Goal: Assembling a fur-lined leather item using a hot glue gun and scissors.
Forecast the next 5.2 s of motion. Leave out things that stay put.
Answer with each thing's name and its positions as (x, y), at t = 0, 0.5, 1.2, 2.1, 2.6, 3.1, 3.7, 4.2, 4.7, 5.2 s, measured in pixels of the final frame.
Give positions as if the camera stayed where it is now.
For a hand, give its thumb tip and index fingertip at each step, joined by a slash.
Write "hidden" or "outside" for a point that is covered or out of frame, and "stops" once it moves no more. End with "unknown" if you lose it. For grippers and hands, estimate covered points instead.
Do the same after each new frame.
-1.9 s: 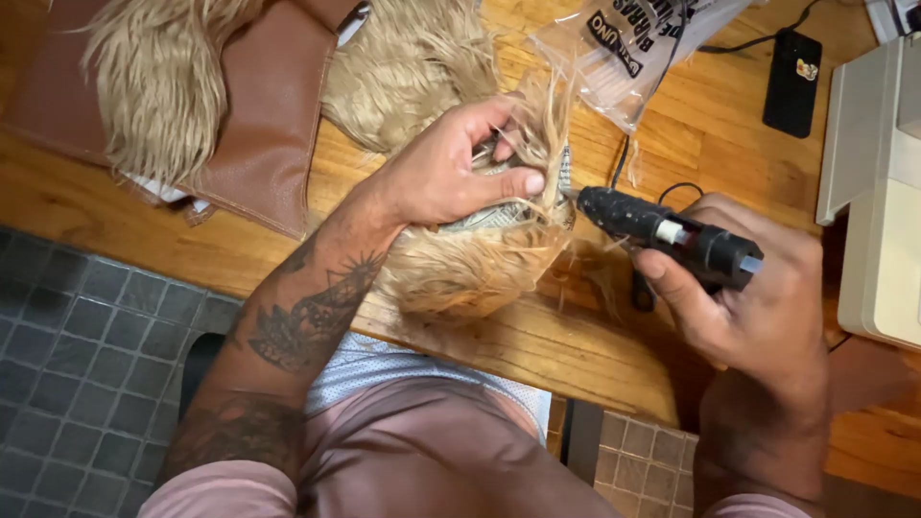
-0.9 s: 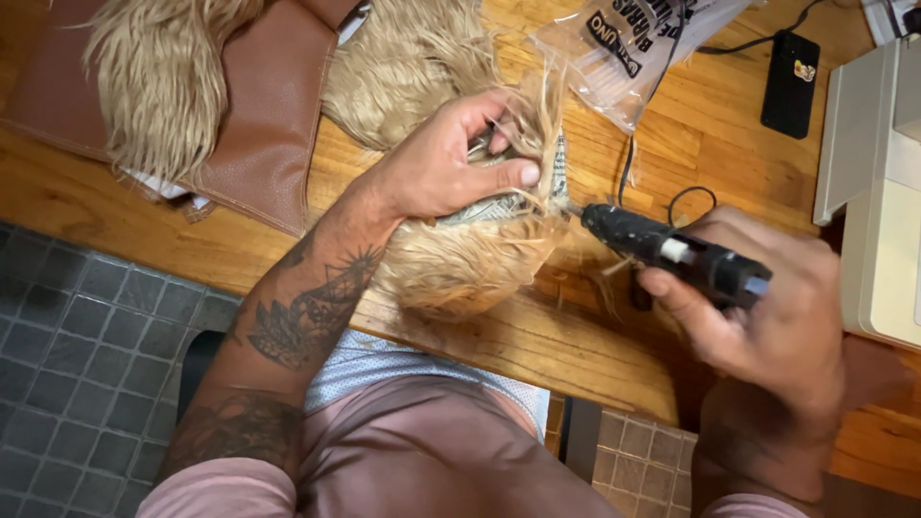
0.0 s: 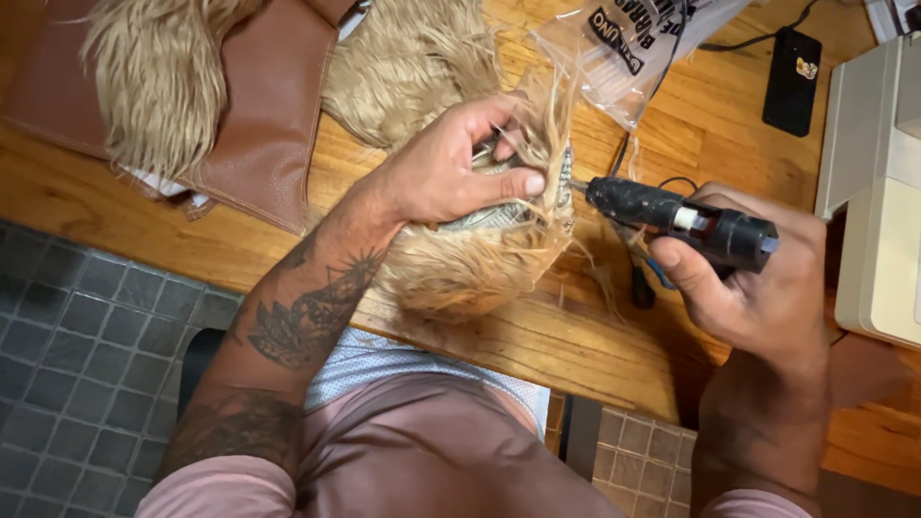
black hot glue gun: (676, 219) (728, 160) (697, 242) (704, 255) stops
fur-covered newspaper form: (486, 237) (481, 233) (469, 238) (461, 244) (456, 249) (457, 255) (466, 252) (467, 252) (512, 231) (518, 251)
left hand: (542, 184)/(548, 151) (518, 169)/(524, 168) (538, 215)/(564, 149) (551, 186)/(540, 176) (535, 177)/(533, 180) (561, 207)/(550, 194) (538, 224)/(542, 181) (531, 209)/(529, 184) (551, 15)/(557, 17) (550, 155)/(533, 133)
right hand: (655, 238)/(693, 254) (691, 170)/(745, 138) (694, 299)/(751, 225) (524, 235)/(547, 258) (524, 244)/(544, 262) (520, 244)/(541, 264) (516, 249)/(538, 265) (515, 244)/(533, 261) (589, 142)/(569, 136) (583, 151)/(565, 159)

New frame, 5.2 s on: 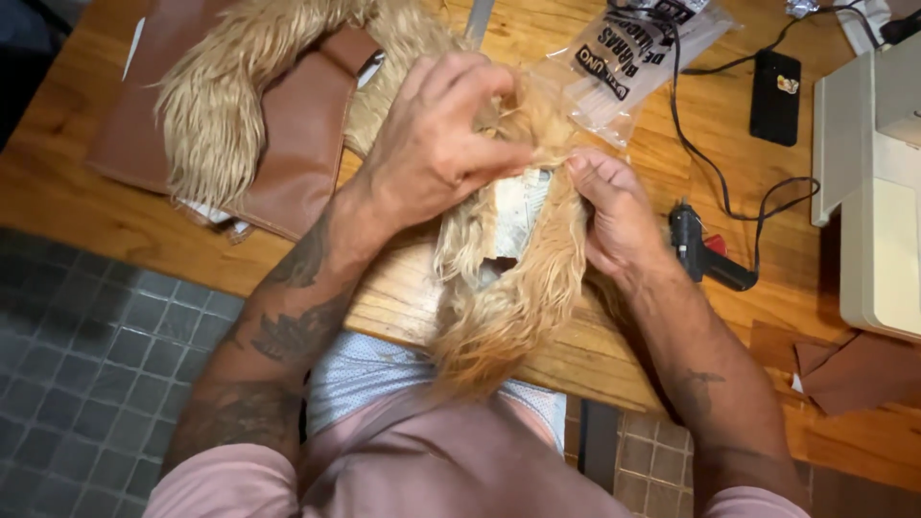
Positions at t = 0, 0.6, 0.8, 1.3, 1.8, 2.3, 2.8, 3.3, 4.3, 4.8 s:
fur-covered newspaper form: (515, 252) (514, 264) (513, 263) (512, 260) (511, 260) (506, 262) (505, 259) (504, 258) (461, 256) (445, 278)
left hand: (535, 165)/(519, 147) (552, 184)/(538, 169) (502, 37)/(489, 39) (512, 158)/(501, 170) (487, 133)/(480, 173) (484, 133)/(463, 166) (470, 122)/(452, 162) (496, 156)/(469, 186) (479, 156)/(512, 165) (466, 158)/(480, 189)
right hand: (568, 162)/(553, 171) (553, 173)/(537, 177) (550, 179)/(549, 194) (553, 159)/(540, 166) (547, 146)/(557, 147) (514, 170)/(519, 153) (623, 108)/(628, 113) (512, 166)/(532, 158) (522, 174)/(524, 154) (461, 297)/(463, 239)

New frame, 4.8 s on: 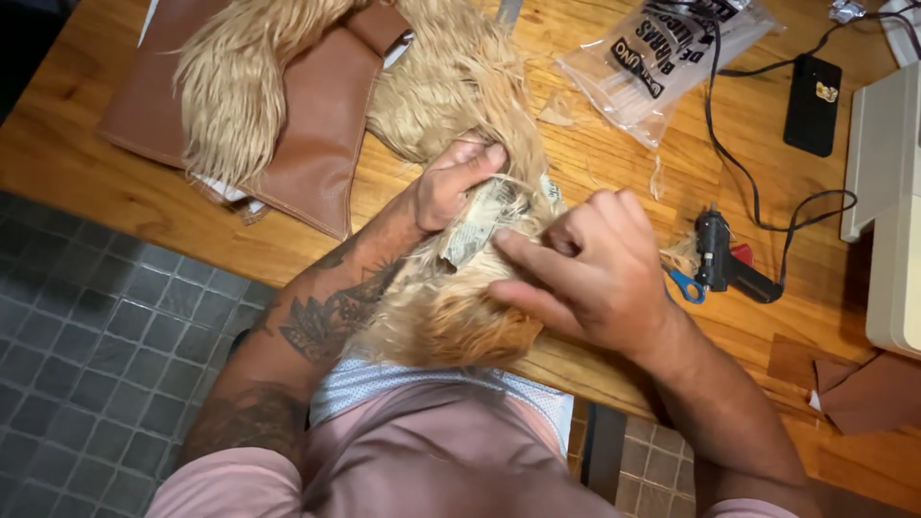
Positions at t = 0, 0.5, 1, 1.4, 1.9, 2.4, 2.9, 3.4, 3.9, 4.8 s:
fur-covered newspaper form: (472, 273) (492, 266) (553, 258) (552, 254) (549, 253) (526, 255) (517, 257) (516, 263) (479, 230) (608, 247)
left hand: (504, 150)/(514, 182) (522, 154)/(543, 169) (528, 144)/(544, 145) (528, 154)/(504, 184) (519, 146)/(494, 185) (518, 150)/(472, 179) (508, 155)/(471, 181) (510, 144)/(473, 180) (479, 130)/(458, 134) (495, 118)/(541, 54)
right hand: (495, 296)/(502, 235) (533, 201)/(570, 144) (567, 157)/(573, 154) (577, 151)/(587, 165) (569, 159)/(587, 188) (553, 179)/(589, 207) (576, 173)/(581, 159) (736, 111)/(720, 109) (844, 97)/(818, 107) (681, 197)/(687, 179)

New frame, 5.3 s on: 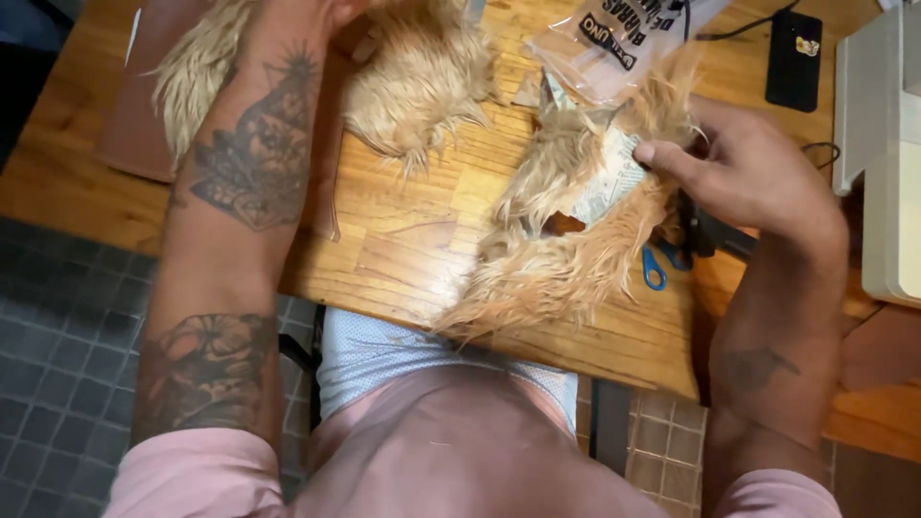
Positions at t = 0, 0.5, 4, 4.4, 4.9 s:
fur-covered newspaper form: (578, 216) (577, 213) (604, 203) (637, 220) (567, 218)
right hand: (641, 150)/(651, 146) (633, 142)/(653, 150) (690, 147)/(662, 116) (843, 128)/(650, 161) (525, 138)/(521, 82)

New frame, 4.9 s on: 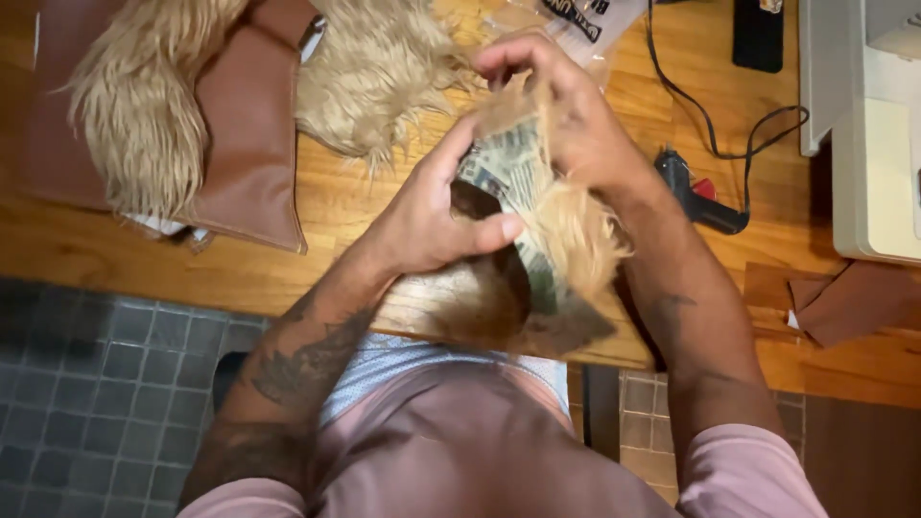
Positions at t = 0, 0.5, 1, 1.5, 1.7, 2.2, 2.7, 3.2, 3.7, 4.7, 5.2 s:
fur-covered newspaper form: (544, 216) (523, 222) (526, 238) (510, 260) (500, 270) (502, 252) (478, 249) (484, 248) (485, 244) (522, 232) (537, 232)
small tan fur scrap: (502, 56) (502, 56) (502, 56) (503, 73) (525, 35) (604, 58) (461, 119) (482, 117) (462, 136) (513, 128) (524, 128)
left hand: (519, 224)/(515, 111) (444, 195)/(463, 114) (436, 185)/(478, 154) (412, 197)/(457, 202) (408, 194)/(445, 202) (406, 169)/(449, 176) (408, 155)/(431, 159) (410, 150)/(421, 171) (417, 141)/(412, 162) (457, 163)/(475, 99) (474, 163)/(490, 95)
right hand: (492, 130)/(483, 69) (528, 63)/(520, 53) (557, 50)/(551, 53) (540, 59)/(519, 65) (561, 26)/(571, 28) (641, 25)/outside (450, 184)/(451, 165) (489, 161)/(507, 52) (472, 184)/(485, 52) (506, 183)/(523, 164) (522, 180)/(541, 159)

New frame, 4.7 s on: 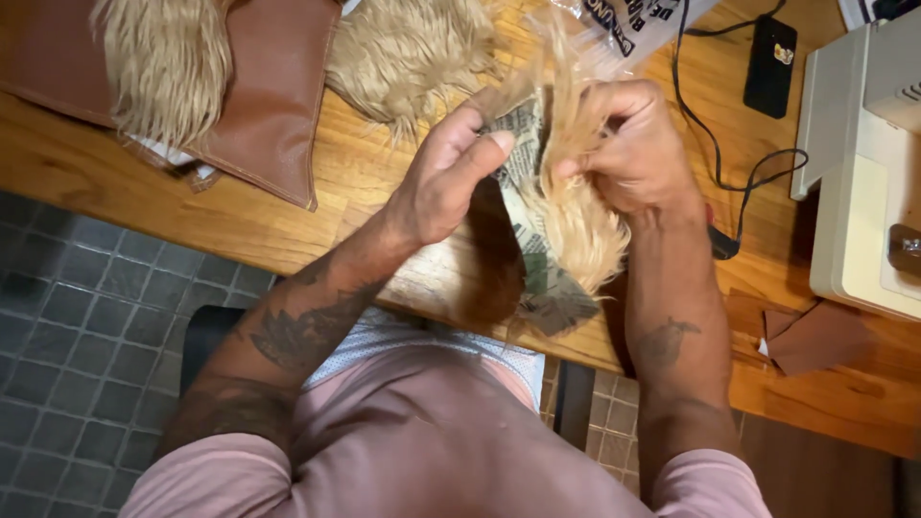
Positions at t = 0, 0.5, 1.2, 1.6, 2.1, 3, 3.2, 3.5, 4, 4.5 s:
fur-covered newspaper form: (557, 216) (573, 217) (581, 216) (571, 211) (552, 209) (550, 223) (552, 223) (554, 221) (557, 224) (531, 244)
small tan fur scrap: (570, 112) (578, 114) (590, 109) (608, 97) (650, 49) (570, 101) (569, 102) (570, 98) (568, 96) (536, 126)
left hand: (507, 138)/(531, 80) (533, 137)/(550, 78) (536, 142)/(542, 74) (518, 124)/(544, 100) (493, 104)/(472, 135) (533, 107)/(557, 76) (528, 114)/(560, 73) (547, 152)/(534, 51) (559, 158)/(534, 53) (526, 175)/(513, 64)
right hand: (550, 166)/(570, 149) (565, 166)/(586, 148) (572, 171)/(568, 128) (580, 127)/(609, 122) (658, 47)/(699, 28) (569, 140)/(607, 68) (563, 142)/(607, 73) (561, 145)/(602, 73) (568, 143)/(603, 60) (537, 191)/(556, 171)

